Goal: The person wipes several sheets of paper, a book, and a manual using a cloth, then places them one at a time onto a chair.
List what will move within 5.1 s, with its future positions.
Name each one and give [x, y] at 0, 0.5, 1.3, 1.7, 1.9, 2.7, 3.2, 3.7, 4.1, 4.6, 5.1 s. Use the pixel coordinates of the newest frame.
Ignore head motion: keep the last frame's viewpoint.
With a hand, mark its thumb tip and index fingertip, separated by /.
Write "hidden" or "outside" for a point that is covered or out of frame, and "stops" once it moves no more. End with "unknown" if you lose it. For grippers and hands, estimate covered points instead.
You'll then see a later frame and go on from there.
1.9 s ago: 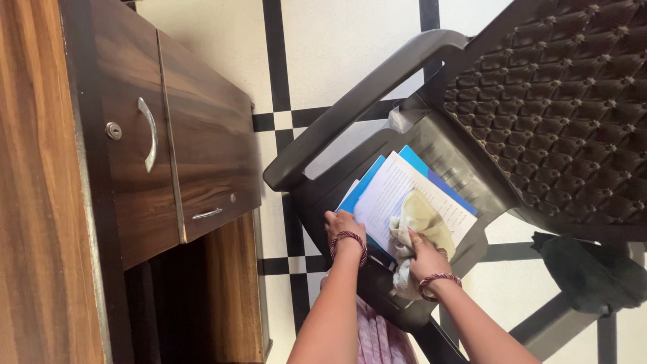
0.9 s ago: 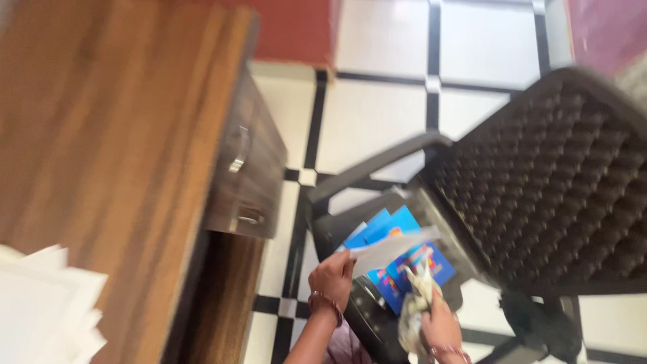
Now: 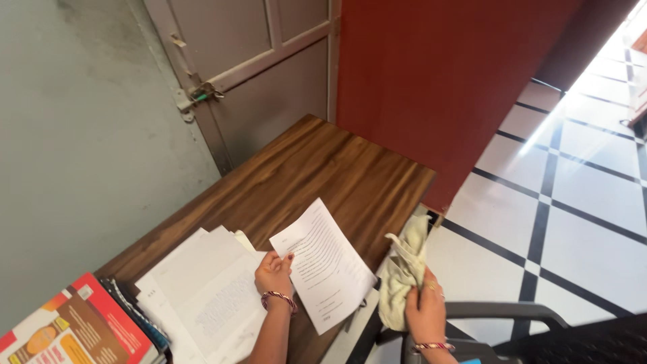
pale yellow cloth: [403, 271] [322, 238] [305, 254] [341, 246] [311, 232] [322, 228] [297, 234] [283, 250] [289, 260] [277, 246] [318, 239]
printed white paper sheet: [322, 265] [296, 257] [304, 255] [299, 263] [306, 259] [302, 260] [306, 262] [305, 260] [308, 237] [332, 250] [336, 251]
left hand: [289, 255]/[286, 254] [281, 239]/[264, 230] [308, 269]/[297, 244] [345, 267]/[338, 239] [322, 249]/[303, 229] [330, 253]/[328, 228] [317, 261]/[313, 251] [299, 272]/[283, 251] [281, 257]/[263, 243] [270, 244]/[249, 234] [324, 263]/[317, 240]
right hand: [413, 288]/[423, 264] [330, 251]/[332, 224] [349, 270]/[353, 260] [351, 275]/[356, 261] [349, 271]/[349, 239] [348, 271]/[340, 236] [349, 273]/[343, 237] [345, 269]/[337, 238] [335, 220]/[335, 212] [361, 247]/[353, 248] [369, 236]/[374, 219]

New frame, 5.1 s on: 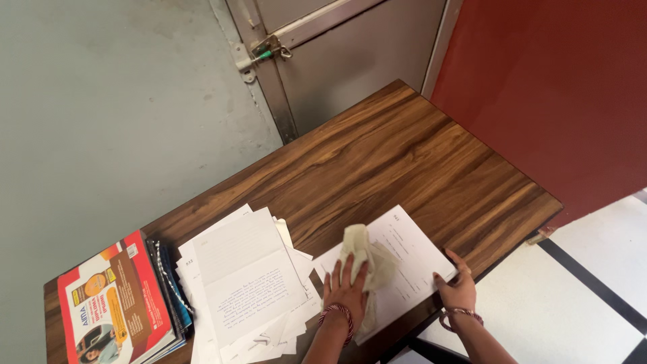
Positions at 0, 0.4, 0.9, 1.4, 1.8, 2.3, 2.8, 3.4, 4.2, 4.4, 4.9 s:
pale yellow cloth: [366, 261] [411, 260] [412, 246] [383, 236] [367, 233] [374, 257] [379, 288] [297, 320] [225, 359] outside outside
printed white paper sheet: [387, 271] [370, 264] [367, 262] [384, 268] [381, 271] [377, 276] [377, 276] [385, 211] [266, 250] [253, 257] [253, 257]
left hand: [365, 294]/[364, 260] [410, 289]/[427, 261] [418, 271]/[422, 245] [397, 260]/[395, 235] [379, 258]/[373, 231] [375, 288]/[376, 263] [375, 321]/[384, 290] [280, 356]/[280, 328] outside/[200, 359] outside/[227, 356] outside
right hand: [434, 272]/[448, 250] [436, 279]/[444, 248] [428, 270]/[437, 256] [431, 272]/[441, 254] [432, 272]/[441, 255] [431, 271]/[438, 254] [431, 271]/[439, 254] [442, 235]/[453, 229] [305, 308]/[322, 283] [341, 339]/[349, 318] outside

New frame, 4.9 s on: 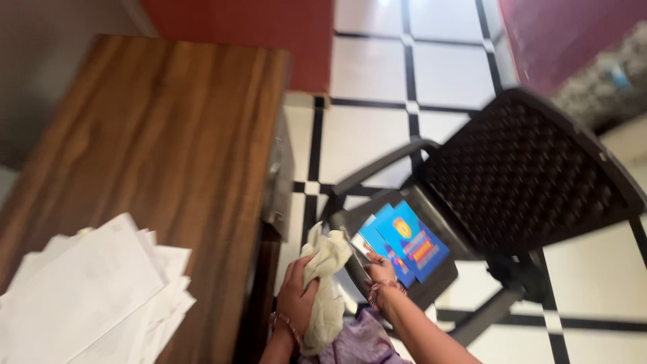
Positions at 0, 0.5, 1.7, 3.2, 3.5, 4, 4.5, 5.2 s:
pale yellow cloth: [326, 278] [381, 251] [403, 214] [432, 240] [369, 220] [352, 210] [295, 195] [208, 169]
blue booklet with yellow crest: [412, 241] [413, 227] [426, 194] [373, 239] [395, 243] [380, 223] [290, 199] [250, 163]
left hand: [315, 280]/[311, 258] [373, 252]/[375, 238] [395, 211]/[389, 202] [439, 282]/[450, 234] [387, 239]/[379, 198] [367, 232]/[362, 192] [310, 227]/[301, 187] [242, 196]/[218, 163]
right hand: [366, 267]/[370, 256] [420, 270]/[428, 267] [440, 209]/[449, 207] [440, 269]/[447, 249] [442, 263]/[440, 245] [421, 241]/[419, 225] [357, 212]/[357, 198] [295, 160]/[295, 155]

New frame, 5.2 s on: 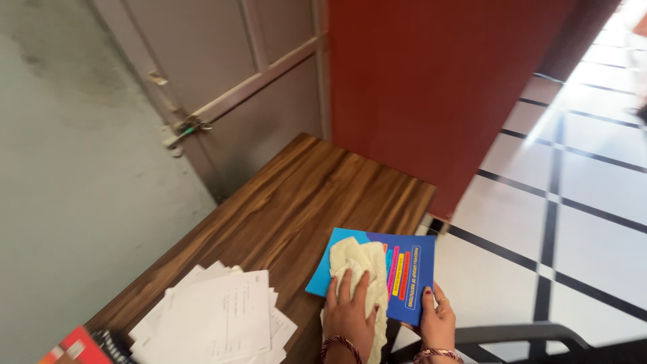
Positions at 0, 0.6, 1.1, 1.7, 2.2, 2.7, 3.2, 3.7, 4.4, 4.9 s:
pale yellow cloth: [360, 273] [347, 288] [352, 305] [366, 316] [346, 312] [336, 338] outside outside outside outside
blue booklet with yellow crest: [384, 275] [374, 279] [381, 283] [371, 287] [372, 293] [369, 302] [367, 295] [342, 321] [333, 295] [322, 302]
left hand: [377, 310]/[370, 271] [339, 316]/[348, 294] [340, 343]/[352, 315] [368, 348]/[374, 327] [355, 329]/[334, 296] [316, 302]/[310, 283] [295, 324]/[316, 301] [288, 320]/[328, 294] [259, 295]/[310, 265] [265, 298]/[314, 268]
right hand: [427, 292]/[426, 284] [410, 272]/[403, 270] [416, 266]/[411, 263] [386, 290]/[387, 280] [390, 270]/[390, 254] [394, 267]/[385, 251] [378, 275]/[383, 265] [352, 341]/[345, 276] [349, 316]/[344, 257] [341, 320]/[336, 259]

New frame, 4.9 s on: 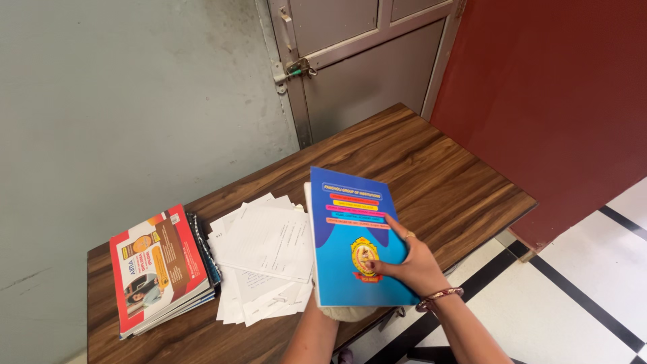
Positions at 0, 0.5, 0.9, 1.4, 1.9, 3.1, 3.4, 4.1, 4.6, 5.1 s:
pale yellow cloth: [342, 312] [310, 284] [343, 319] [343, 320] [343, 302] [283, 292] [324, 330] outside outside outside
blue booklet with yellow crest: [359, 240] [358, 245] [361, 248] [363, 251] [380, 239] [347, 275] [363, 278] stops
left hand: [313, 224]/[363, 218] [299, 226]/[348, 214] [313, 231]/[362, 223] [306, 226]/[356, 218] [313, 235]/[356, 225] [277, 277]/[274, 255] [325, 311]/[328, 292] outside outside outside
right hand: [371, 268]/[386, 218] [372, 283]/[381, 225] [377, 282]/[386, 230] [378, 282]/[388, 233] [390, 267]/[419, 230] [360, 302]/[372, 284] [361, 335]/[371, 325] outside outside outside

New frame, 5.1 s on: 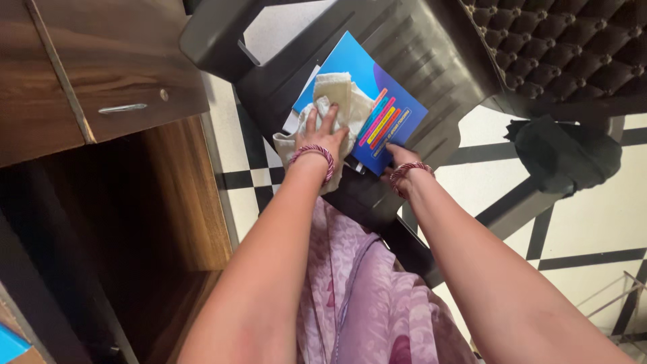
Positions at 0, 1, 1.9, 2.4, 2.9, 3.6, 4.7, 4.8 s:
pale yellow cloth: [332, 119] [360, 247] hidden hidden hidden hidden hidden hidden
blue booklet with yellow crest: [366, 106] [350, 180] outside outside outside outside outside outside
left hand: [332, 159]/[348, 129] [392, 277]/[402, 264] unknown
right hand: [387, 143]/[392, 149] [397, 251]/[408, 209] outside unknown

